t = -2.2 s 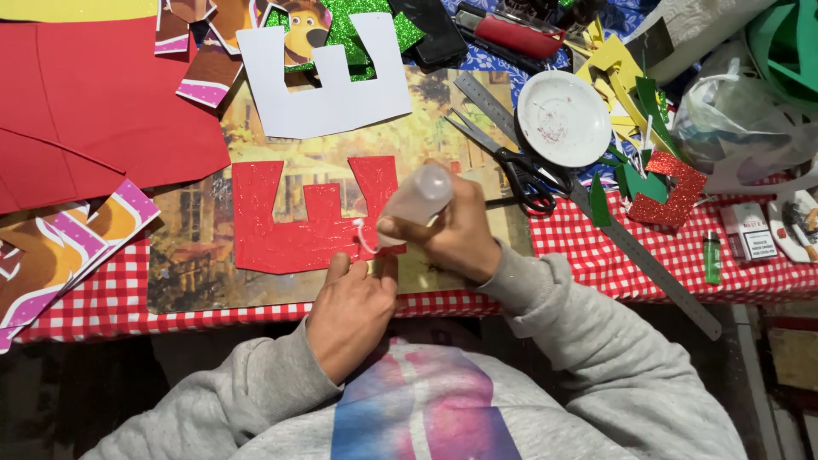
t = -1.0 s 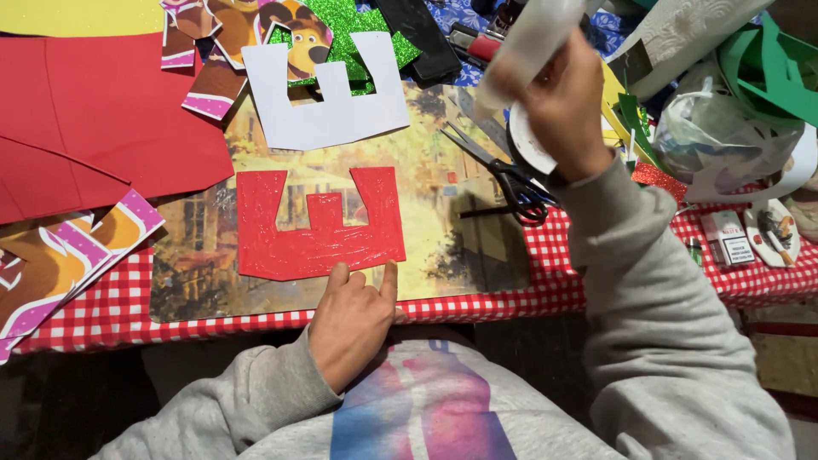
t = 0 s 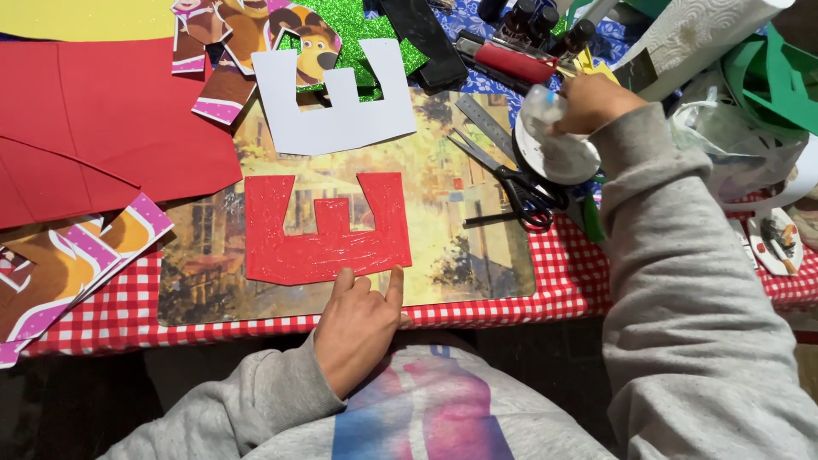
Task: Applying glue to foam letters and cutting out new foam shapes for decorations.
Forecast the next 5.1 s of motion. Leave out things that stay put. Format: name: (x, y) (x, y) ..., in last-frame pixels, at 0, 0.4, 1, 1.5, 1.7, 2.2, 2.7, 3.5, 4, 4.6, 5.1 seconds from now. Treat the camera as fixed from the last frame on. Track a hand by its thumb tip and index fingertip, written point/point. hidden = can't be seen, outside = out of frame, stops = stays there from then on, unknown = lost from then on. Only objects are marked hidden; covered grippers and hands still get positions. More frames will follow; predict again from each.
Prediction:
clear plastic glue bottle: (547, 115) (557, 132) (563, 135) stops
red glitter foam letter E: (329, 250) (329, 250) (329, 250) (329, 250) (329, 250) (329, 250) (362, 261) (344, 230) hidden hidden hidden
white paper letter E: (341, 121) (341, 121) (341, 121) (341, 130) (348, 113) (441, 136) (423, 225) (359, 264) (351, 263) stops
left hand: (395, 316)/(393, 265) (381, 313)/(391, 266) (391, 317)/(395, 270) (385, 311)/(395, 268) (403, 321)/(396, 268) (422, 324)/(406, 273) (352, 253)/(352, 241) (275, 269)/(275, 268) (277, 274)/(273, 277) stops
right hand: (551, 134)/(568, 96) (550, 131)/(566, 96) (402, 140)/(383, 111) (393, 101)/(416, 69) (405, 69)/(413, 58) (562, 126)/(576, 115) (513, 180)/(518, 165) (428, 216)/(427, 210) (412, 216)/(426, 196) (412, 218)/(426, 200) (410, 218)/(423, 205)

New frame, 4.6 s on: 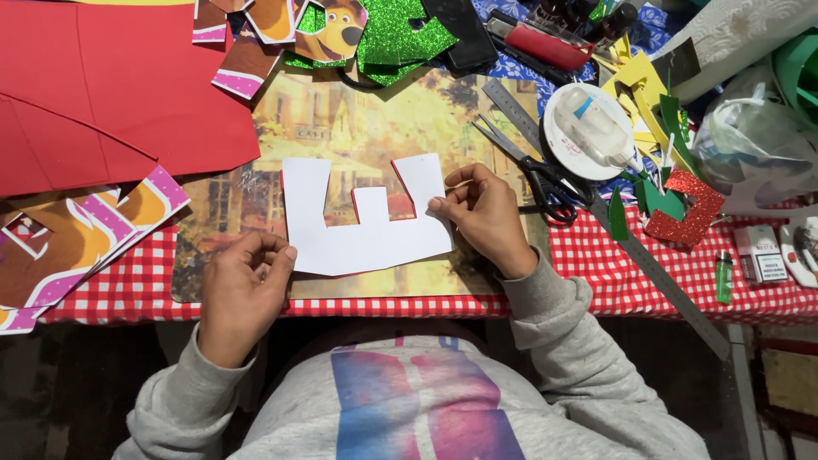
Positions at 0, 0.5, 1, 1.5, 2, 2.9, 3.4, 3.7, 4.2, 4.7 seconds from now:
left hand: (292, 249)/(286, 251) (290, 251)/(284, 255) (291, 236)/(273, 225) (333, 246)/(314, 184) (341, 249)/(318, 176) (357, 278)/(342, 221) (338, 269)/(310, 198) (340, 271)/(316, 201) (355, 308)/(329, 238) (419, 322)/(397, 222)
right hand: (432, 204)/(447, 186) (430, 204)/(444, 192) (427, 216)/(433, 198) (407, 261)/(422, 183) (400, 259)/(420, 176) (405, 305)/(398, 234) (373, 332)/(356, 240) (402, 278)/(393, 219) (437, 307)/(433, 242) (491, 243)/(489, 213)

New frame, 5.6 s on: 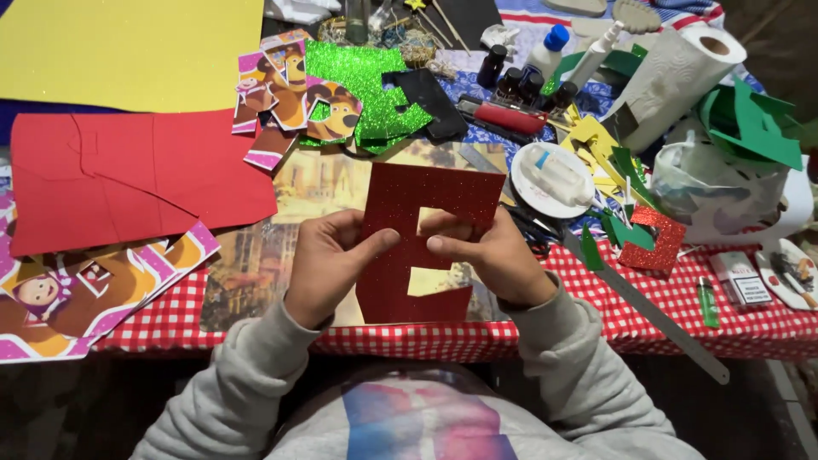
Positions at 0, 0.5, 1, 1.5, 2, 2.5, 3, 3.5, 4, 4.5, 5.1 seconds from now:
red glitter foam letter E: (395, 245) (400, 245) (391, 259) (385, 262) (383, 227) (395, 210) (403, 199) (359, 193) (270, 198) (262, 193) (235, 195)
bunch of cartoon bear paper cutouts: (290, 102) (290, 102) (290, 102) (290, 102) (290, 102) (290, 102) (290, 102) (290, 102) (290, 102) (282, 54) (279, 60)
left hand: (391, 237)/(391, 227) (389, 233)/(386, 224) (388, 212)/(390, 205) (390, 210)/(391, 205) (393, 223)/(398, 207) (394, 246)/(398, 223) (388, 256)/(393, 242) (357, 228)/(362, 211) (283, 217)/(277, 205) (279, 221)/(265, 244) (259, 220)/(245, 218)
right hand: (437, 243)/(430, 212) (441, 243)/(442, 218) (428, 267)/(420, 223) (472, 200)/(464, 192) (428, 236)/(426, 212) (433, 219)/(438, 197) (439, 220)/(443, 186) (420, 266)/(415, 243) (412, 105)/(419, 97) (334, 91)/(367, 53) (325, 57)/(337, 50)

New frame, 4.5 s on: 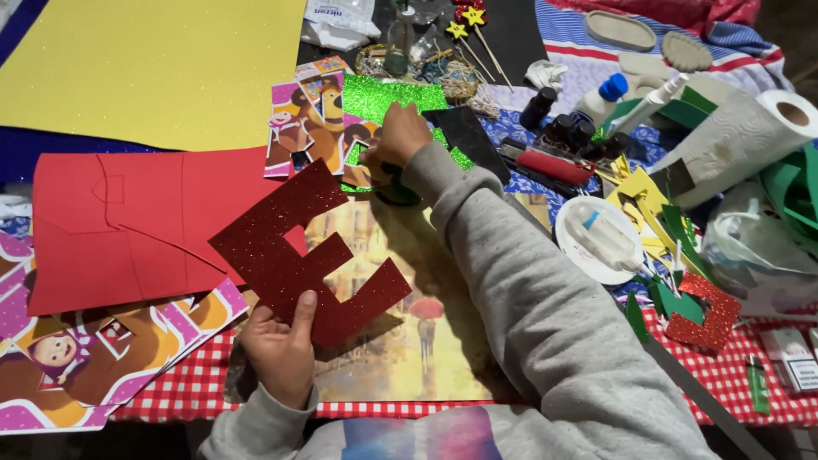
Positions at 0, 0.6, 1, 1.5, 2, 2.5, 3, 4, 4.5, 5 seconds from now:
red glitter foam letter E: (293, 268) (269, 276) (274, 277) (284, 280) (289, 279) (286, 270) (285, 269) (229, 277) (240, 276) (216, 281)
green glitter foam letter F: hidden hidden hidden hidden hidden hidden hidden (423, 238) (431, 228) (399, 218)
bunch of green glitter foam letters: (390, 105) (390, 105) (390, 105) (388, 129) (386, 129) (394, 115) (417, 78) (452, 236) (504, 253) (476, 311)
bunch of cartoon bear paper cutouts: (316, 128) (310, 128) (299, 118) (308, 127) stops
left hand: (309, 297)/(294, 321) (292, 301)/(278, 300) (296, 302)/(283, 291) (303, 308)/(284, 334) (305, 304)/(296, 301) (304, 294)/(297, 297) (302, 291)/(294, 298) (269, 300)/(246, 290) (274, 297)/(257, 288) (255, 299)/(235, 295)
right hand: (360, 152)/(394, 115) (353, 120)/(365, 113) (346, 105)/(354, 105) (401, 95)/(421, 98) (390, 124)/(425, 112) (403, 106)/(437, 78) (449, 54)/(488, 19) (488, 219)/(499, 173) (516, 222)/(509, 190) (482, 255)/(472, 235)

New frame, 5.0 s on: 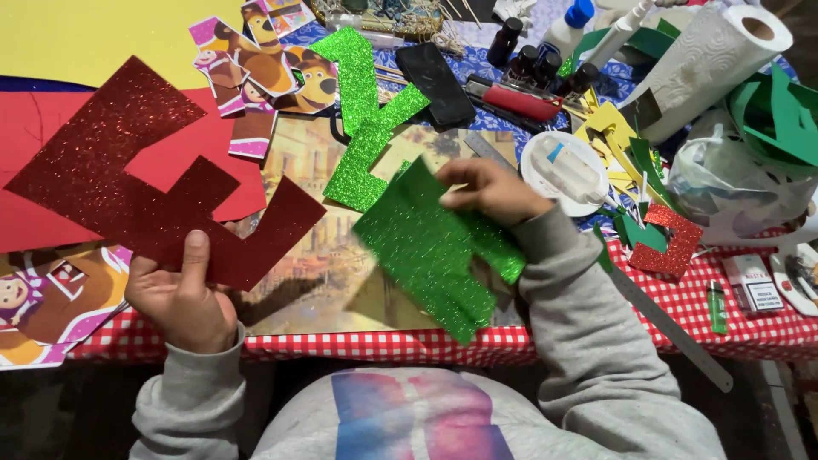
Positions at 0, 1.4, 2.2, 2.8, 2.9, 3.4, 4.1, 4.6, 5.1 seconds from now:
red glitter foam letter E: (153, 215) (325, 223) (331, 197) (307, 188) (302, 185) (220, 172) (292, 178) (265, 182) (278, 191)
green glitter foam letter F: (360, 160) (349, 219) (319, 209) (287, 194) (283, 191) (192, 177) (272, 183) (248, 182) (262, 198)
bunch of green glitter foam letters: (435, 249) (414, 310) (414, 310) (404, 281) (400, 283) (422, 240) (466, 158) (397, 88) (373, 112)
left hand: (199, 235)/(176, 229) (305, 221)/(325, 203) (317, 228)/(318, 199) (285, 217)/(288, 191) (281, 215)/(279, 190) (202, 209)/(195, 187) (271, 216)/(274, 194) (247, 219)/(246, 194) (257, 224)/(261, 200)
right hand: (447, 198)/(437, 178) (410, 223)/(411, 208) (440, 214)/(449, 206) (409, 264)/(431, 220) (410, 268)/(432, 220) (453, 220)/(443, 199) (495, 156)/(485, 130) (433, 75)/(426, 69) (393, 102)/(407, 85)

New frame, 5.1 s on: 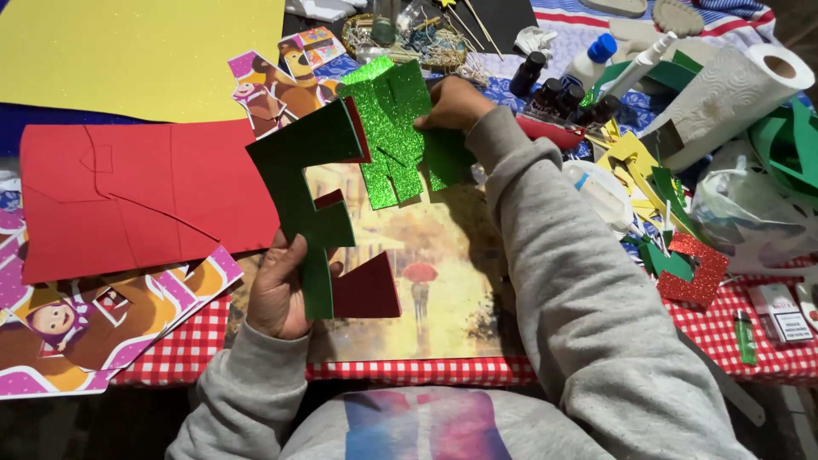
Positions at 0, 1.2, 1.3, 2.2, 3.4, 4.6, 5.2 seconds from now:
red glitter foam letter E: (314, 208) (327, 204) (336, 205) (396, 92) (404, 86) stops
green glitter foam letter F: (302, 215) (310, 211) (318, 213) (384, 72) stops
bunch of green glitter foam letters: (403, 134) (464, 101) stops
green glitter foam number 1: (363, 77) (438, 60) (438, 61) hidden hidden hidden hidden
left hand: (299, 239)/(303, 217) (309, 234)/(314, 214) (314, 235)/(320, 213) (366, 260)/(366, 232) (380, 275)/(372, 251) outside/(498, 356) outside/(536, 405)
right hand: (418, 124)/(430, 108) (476, 97)/(509, 74) (434, 123)/(439, 104) (444, 21)/(439, 6) outside (548, 434)/(494, 403) (549, 406)/(514, 265)

